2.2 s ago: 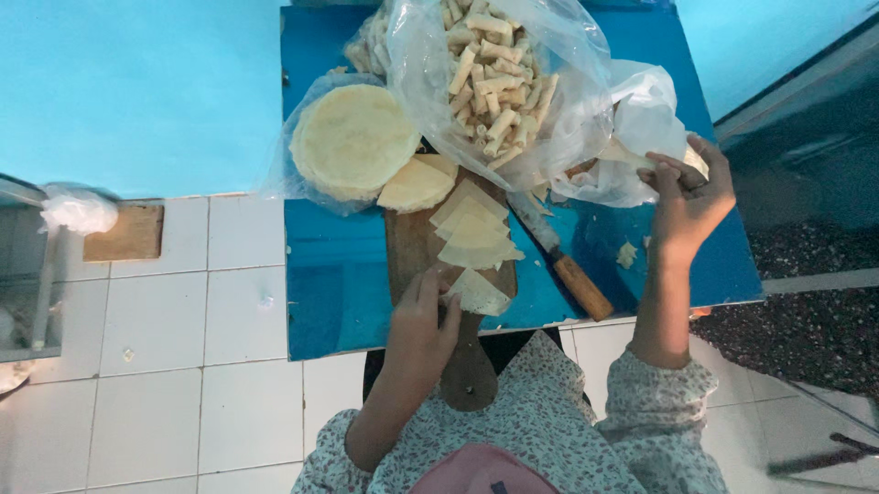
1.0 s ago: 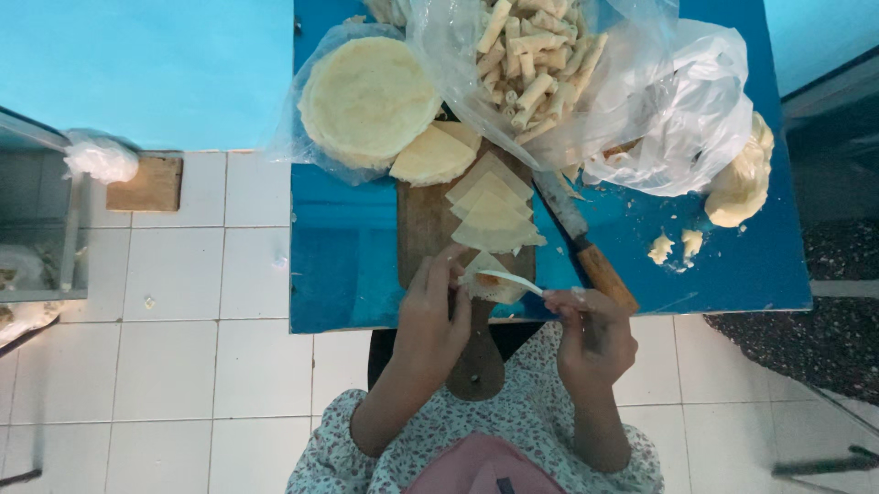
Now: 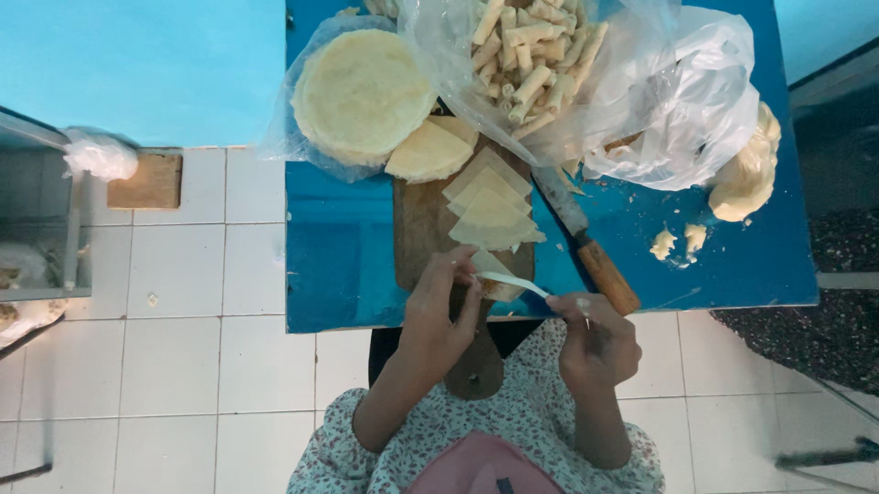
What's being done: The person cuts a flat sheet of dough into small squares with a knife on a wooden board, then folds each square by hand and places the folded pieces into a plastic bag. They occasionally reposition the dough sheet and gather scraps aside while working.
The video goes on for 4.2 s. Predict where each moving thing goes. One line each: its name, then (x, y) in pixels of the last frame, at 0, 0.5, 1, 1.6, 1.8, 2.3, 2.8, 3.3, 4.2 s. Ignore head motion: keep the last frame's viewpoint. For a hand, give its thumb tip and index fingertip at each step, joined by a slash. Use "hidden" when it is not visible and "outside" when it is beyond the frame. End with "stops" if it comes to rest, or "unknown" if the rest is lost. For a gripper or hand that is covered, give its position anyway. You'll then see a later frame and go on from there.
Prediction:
white plastic spoon: (514, 281) (715, 124) (635, 154) stops
left hand: (476, 284)/(474, 247) (483, 290)/(490, 250) (485, 291)/(479, 273) (485, 300)/(482, 285) (482, 300)/(483, 285) (477, 298)/(478, 279) (476, 304)/(475, 287) (477, 303)/(477, 287) (475, 289)/(481, 273)
right hand: (568, 306)/(586, 299) (733, 150)/(805, 126) (509, 309)/(535, 289) (513, 306)/(547, 282) (525, 301)/(552, 286) (499, 301)/(516, 296) (504, 313)/(507, 291) (505, 289)/(518, 265) (499, 290)/(504, 269)

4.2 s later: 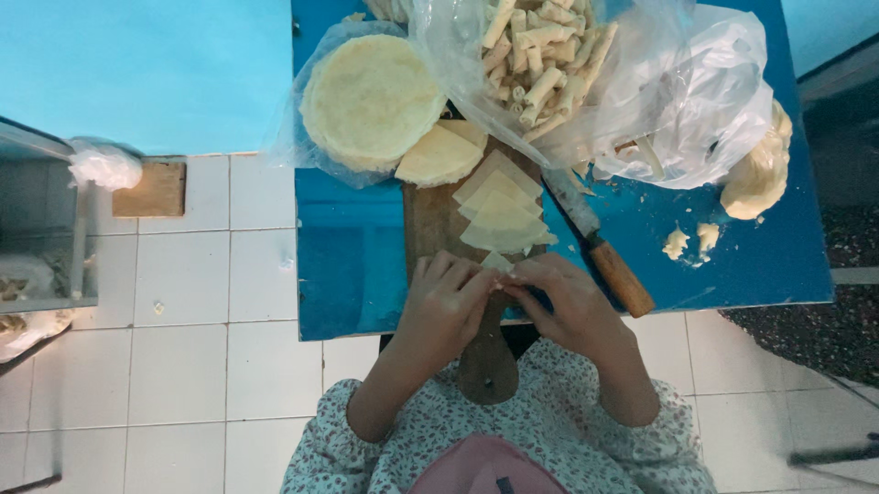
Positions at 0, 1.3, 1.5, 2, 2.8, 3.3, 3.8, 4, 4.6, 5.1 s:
white plastic spoon: (648, 152) (648, 152) (648, 152) (648, 152) (648, 152) (648, 152) (665, 143) (671, 140) (668, 128) (612, 211)
left hand: (487, 293)/(494, 277) (489, 278)/(487, 269) (490, 275)/(486, 263) (480, 269)/(485, 253) (491, 258)/(479, 217) (473, 248)/(455, 208) (488, 254)/(470, 223) (491, 253)/(473, 224) (491, 254)/(474, 224) (481, 249)/(467, 230)
right hand: (511, 294)/(517, 273) (509, 282)/(511, 264) (511, 276)/(510, 260) (514, 281)/(514, 269) (518, 254)/(548, 204) (556, 241)/(543, 166) (642, 166)/(676, 129) (669, 141)/(689, 112) (692, 124)/(718, 92) (661, 209)/(682, 178)

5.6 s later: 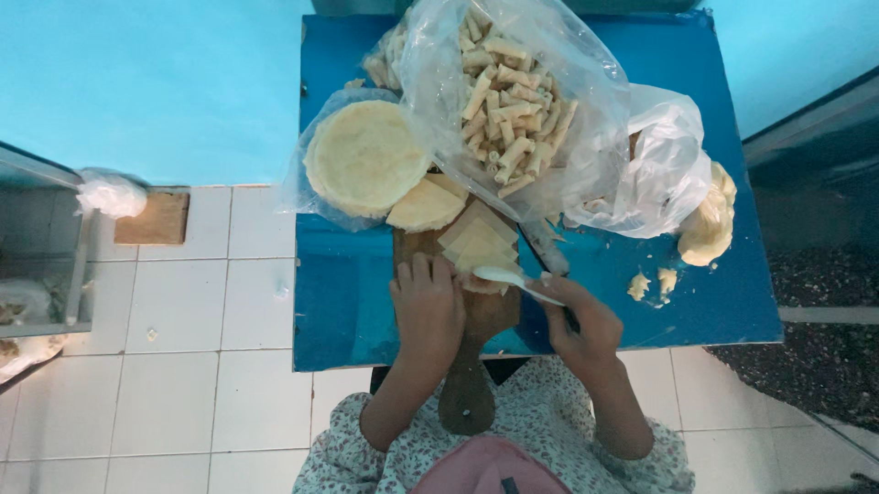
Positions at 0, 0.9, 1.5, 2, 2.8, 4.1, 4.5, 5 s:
white plastic spoon: (514, 281) (603, 206) stops
left hand: (459, 284)/(448, 269) (471, 283)/(466, 275) (470, 287)/(474, 267) (474, 296)/(477, 263) (469, 286)/(480, 256) (472, 273)/(474, 262) (474, 264)/(473, 257) (466, 268)/(471, 257)
right hand: (544, 293)/(549, 283) (508, 285)/(529, 249) (494, 292)/(501, 271) (507, 296)/(501, 267) (502, 283)/(507, 251) (495, 271)/(495, 254) stops

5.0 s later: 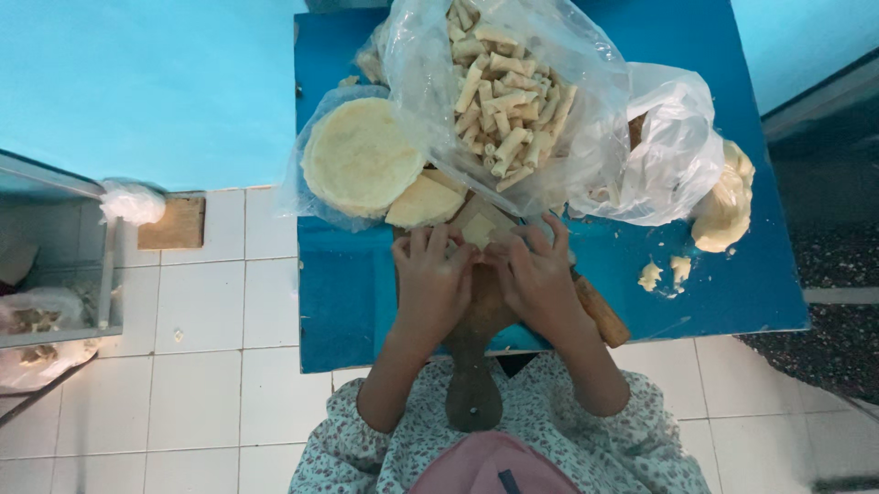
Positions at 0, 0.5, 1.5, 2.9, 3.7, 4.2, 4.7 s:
left hand: (469, 265)/(473, 253) (463, 270)/(470, 257) (458, 276)/(471, 256) (460, 253)/(460, 224) (490, 276)/(461, 225) (471, 265)/(450, 226) (468, 260)/(454, 227)
right hand: (497, 259)/(494, 248) (482, 266)/(493, 246) (478, 272)/(489, 236) (504, 264)/(495, 242) (497, 272)/(511, 221) (622, 168)/(674, 132) (603, 192)/(630, 162)

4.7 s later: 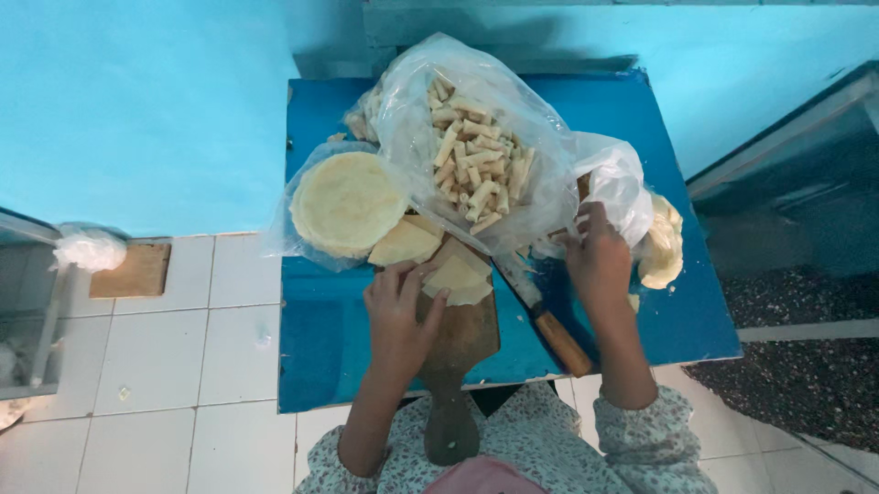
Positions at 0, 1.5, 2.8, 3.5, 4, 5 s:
white plastic spoon: (573, 233) (501, 288) (607, 245) stops
left hand: (445, 296)/(432, 266) (436, 294)/(435, 275) (439, 280)/(443, 253) (452, 289)/(459, 263) (453, 294)/(454, 267) (448, 294)/(463, 269)
right hand: (561, 237)/(582, 212) (543, 294)/(553, 275) (631, 261)/(650, 254) (487, 292)/(498, 271) (471, 305)/(489, 275) (476, 290)/(484, 264)

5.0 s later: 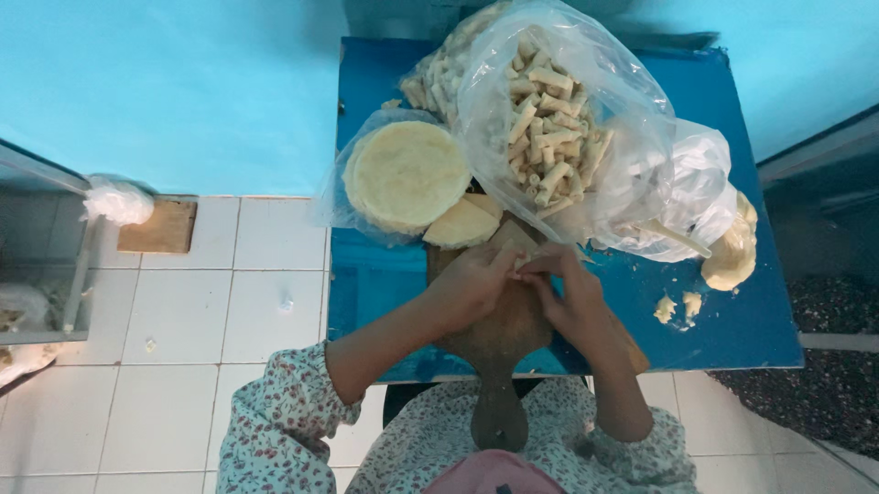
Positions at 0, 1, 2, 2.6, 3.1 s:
thin dough wrapper piece: (521, 262) (519, 260) (520, 259) (517, 255) (507, 243)
left hand: (502, 279)/(520, 254) (502, 272)/(512, 254) (500, 269)/(503, 260) (501, 267)/(512, 253) (495, 245)/(497, 227)
right hand: (530, 277)/(542, 251) (529, 278)/(534, 260) (530, 271)/(532, 257) (528, 272)/(528, 255) (523, 260)/(518, 228)

